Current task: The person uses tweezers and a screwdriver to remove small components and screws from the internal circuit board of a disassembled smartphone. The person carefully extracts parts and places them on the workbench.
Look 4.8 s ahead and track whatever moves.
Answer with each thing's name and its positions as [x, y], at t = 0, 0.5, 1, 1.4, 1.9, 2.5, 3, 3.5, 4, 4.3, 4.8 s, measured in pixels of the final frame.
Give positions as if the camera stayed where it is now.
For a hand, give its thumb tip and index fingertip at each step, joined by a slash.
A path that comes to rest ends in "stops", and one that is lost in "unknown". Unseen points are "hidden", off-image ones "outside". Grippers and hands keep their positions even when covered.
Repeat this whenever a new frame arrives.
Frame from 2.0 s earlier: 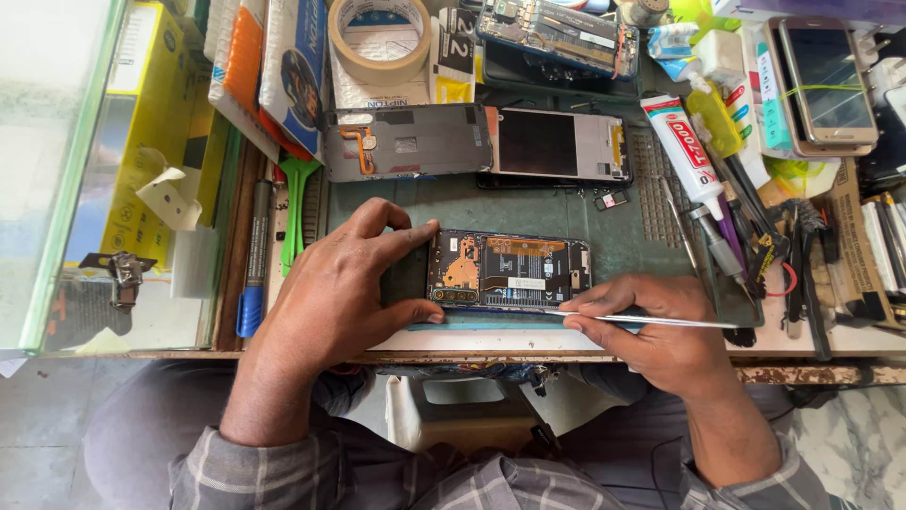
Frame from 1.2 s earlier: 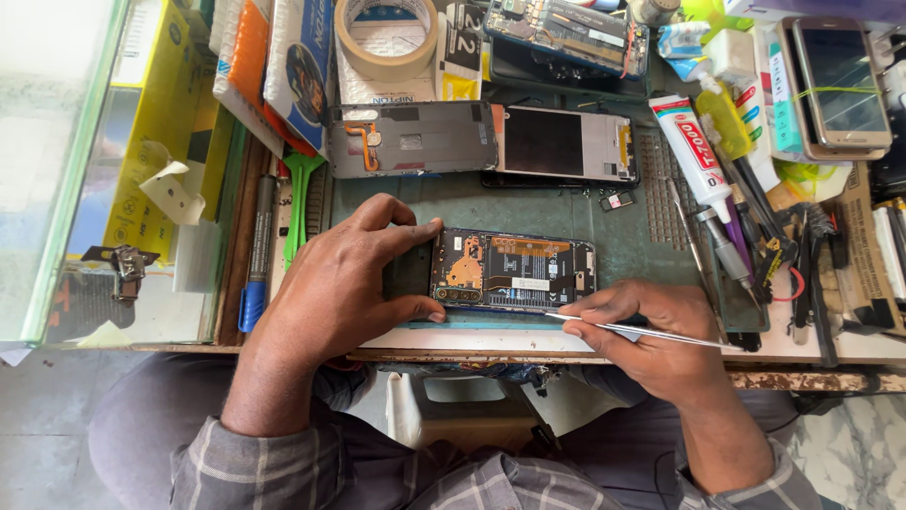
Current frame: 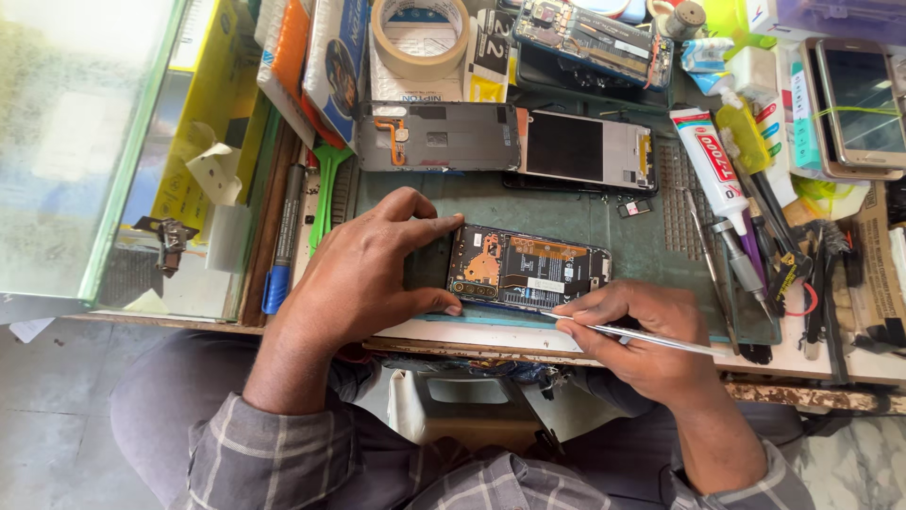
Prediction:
silver metal tweezers: [634, 334] [628, 334] [627, 329] [640, 326] [641, 328] [614, 323] [617, 328] [592, 336] [604, 316] [581, 307] [572, 293]
left hand: [454, 316]/[457, 217] [456, 316]/[455, 220] [454, 315]/[456, 221] [462, 313]/[463, 207] [538, 318]/[526, 302] [443, 284]/[402, 284] [427, 296]/[429, 279] [432, 294]/[427, 281] [430, 294]/[428, 279] [454, 305]/[455, 205] [465, 313]/[462, 225]
right hand: [575, 329]/[585, 323] [565, 325]/[578, 323] [555, 323]/[574, 320] [569, 318]/[589, 317] [572, 324]/[589, 319] [558, 320]/[573, 313] [550, 324]/[561, 319] [523, 326]/[540, 321] [536, 311]/[548, 302] [531, 318]/[538, 277] [525, 318]/[528, 267]

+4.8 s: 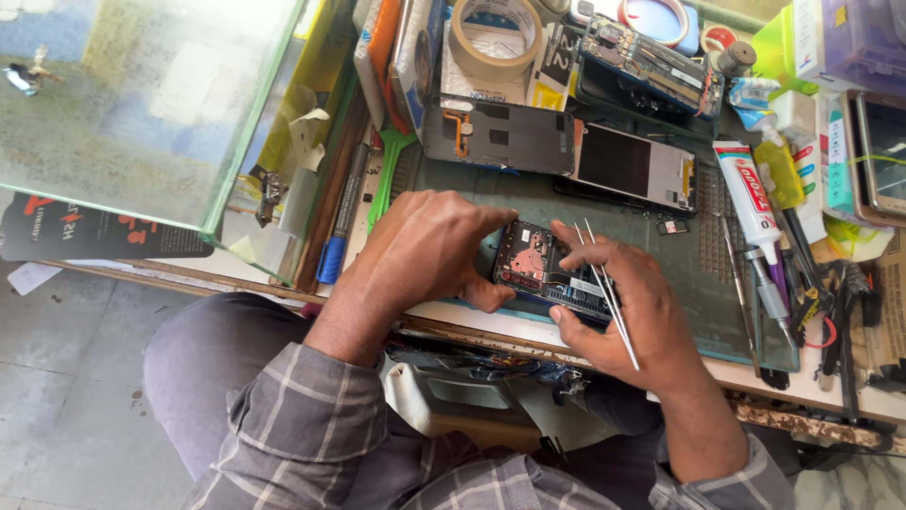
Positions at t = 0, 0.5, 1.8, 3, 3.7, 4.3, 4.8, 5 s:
silver metal tweezers: [609, 295] [614, 296] [629, 325] [606, 324] [607, 324] [608, 320] [600, 328] [604, 327]
left hand: [501, 303]/[508, 219] [511, 299]/[506, 210] [483, 293]/[505, 211] stops
right hand: [558, 315]/[569, 265] [554, 315]/[580, 263] [582, 324]/[579, 308] [561, 320]/[558, 306] [558, 318]/[558, 303] [560, 317]/[562, 303] [554, 318]/[556, 310] [557, 320]/[558, 309]

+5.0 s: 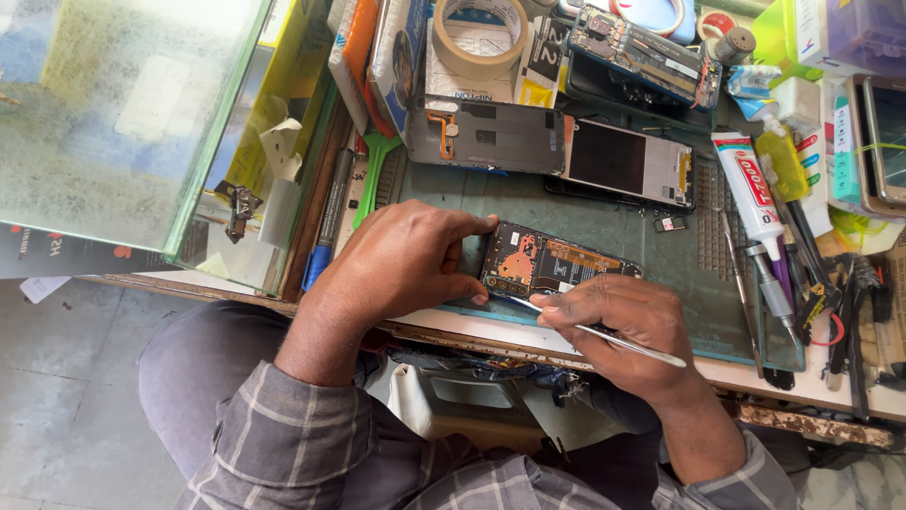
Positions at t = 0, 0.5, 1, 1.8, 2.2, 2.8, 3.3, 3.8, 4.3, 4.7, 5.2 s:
silver metal tweezers: [599, 333] [623, 327] [631, 323] [626, 325] [626, 326] [647, 319] [743, 308] [717, 372] [702, 343] [681, 340] [661, 343]
left hand: [475, 298]/[492, 222] [509, 302]/[507, 284] [509, 304]/[493, 305] [500, 299]/[497, 285] [478, 284]/[474, 282] [404, 235]/[394, 230] [442, 248]/[442, 232] [564, 322]/[595, 242] [579, 306]/[589, 232] [581, 304]/[611, 245] [579, 306]/[612, 254]
right hand: [551, 326]/[551, 316] [566, 316]/[573, 307] [575, 313]/[588, 305] [568, 319]/[575, 305] [564, 320]/[572, 306] [590, 311]/[591, 300] [706, 297]/[717, 273] [672, 341]/[686, 325] [660, 310]/[676, 295] [648, 303]/[665, 291] [636, 301]/[652, 291]

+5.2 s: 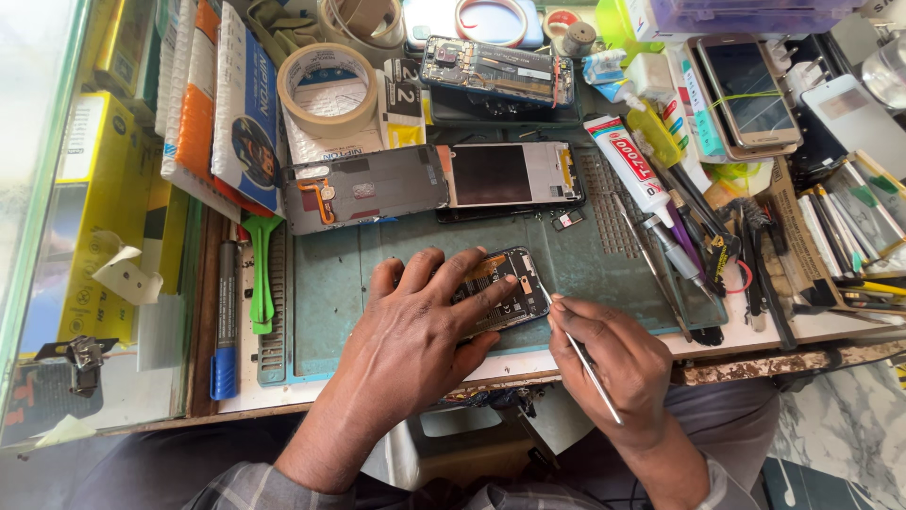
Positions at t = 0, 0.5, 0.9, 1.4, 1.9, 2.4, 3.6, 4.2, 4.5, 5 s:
silver metal tweezers: [582, 356] [583, 342] [575, 345] [578, 345] [575, 345] [569, 340] [579, 328] [590, 327] [586, 331] [581, 326]
right hand: [551, 318]/[559, 307] [552, 311]/[560, 299] [548, 311]/[557, 299] [550, 311]/[556, 301] [549, 313]/[551, 299] [542, 303]/[549, 294] [547, 300]/[554, 291] [551, 295]/[559, 289] [548, 298]/[557, 291] [545, 296]/[552, 286]

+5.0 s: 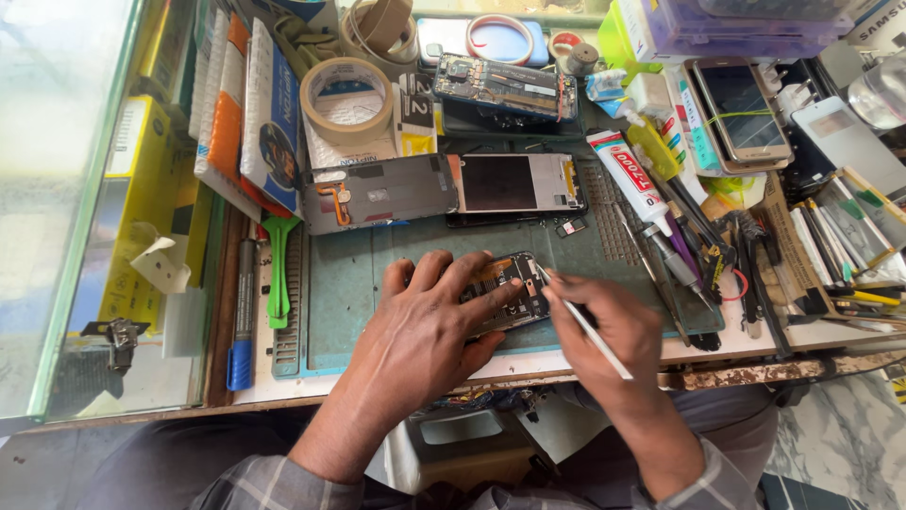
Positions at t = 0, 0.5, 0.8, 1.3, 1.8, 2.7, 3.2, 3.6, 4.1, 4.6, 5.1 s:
silver metal tweezers: [583, 322] [578, 323] [588, 325] [577, 321] [611, 361] [637, 322] [613, 289] [632, 317] [612, 321] [622, 305] [630, 309]
left hand: [497, 341]/[515, 285] [497, 340]/[513, 285] [497, 341]/[512, 287] [496, 343]/[514, 287] [526, 345]/[528, 317] [505, 335]/[478, 264] [504, 347]/[478, 262] [507, 351]/[483, 262] [520, 358]/[492, 266] stops
right hand: [549, 292]/[556, 283] [548, 293]/[552, 280] [551, 296]/[560, 285] [546, 296]/[550, 283] [559, 350]/[564, 338] [575, 309]/[576, 298] [565, 279]/[570, 262] [575, 297]/[580, 279] [563, 295]/[574, 281] [567, 289]/[570, 280] [576, 286]/[578, 278]

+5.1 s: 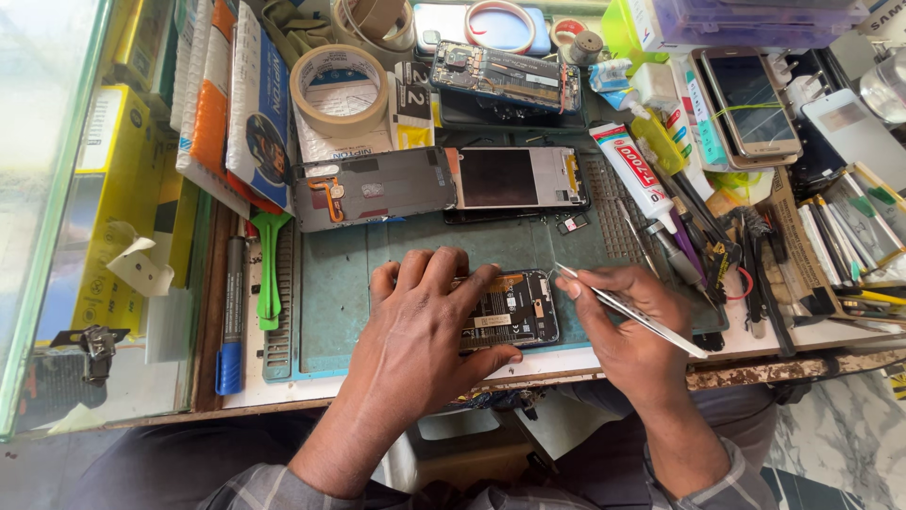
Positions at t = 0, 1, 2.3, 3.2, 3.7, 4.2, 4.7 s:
silver metal tweezers: [633, 312] [627, 324] [638, 279] [651, 350] [640, 296] stops
left hand: [517, 364]/[491, 269] [518, 365]/[491, 268] [518, 364]/[492, 268] [556, 379]/[543, 367] [559, 407]/[524, 352] [535, 354]/[511, 276] [536, 354]/[508, 280]
right hand: [577, 287]/[579, 279] [568, 300]/[575, 291] [589, 286]/[583, 282] [600, 380]/[597, 355] [585, 293]/[583, 282] [575, 298]/[576, 285] [574, 296]/[578, 284]

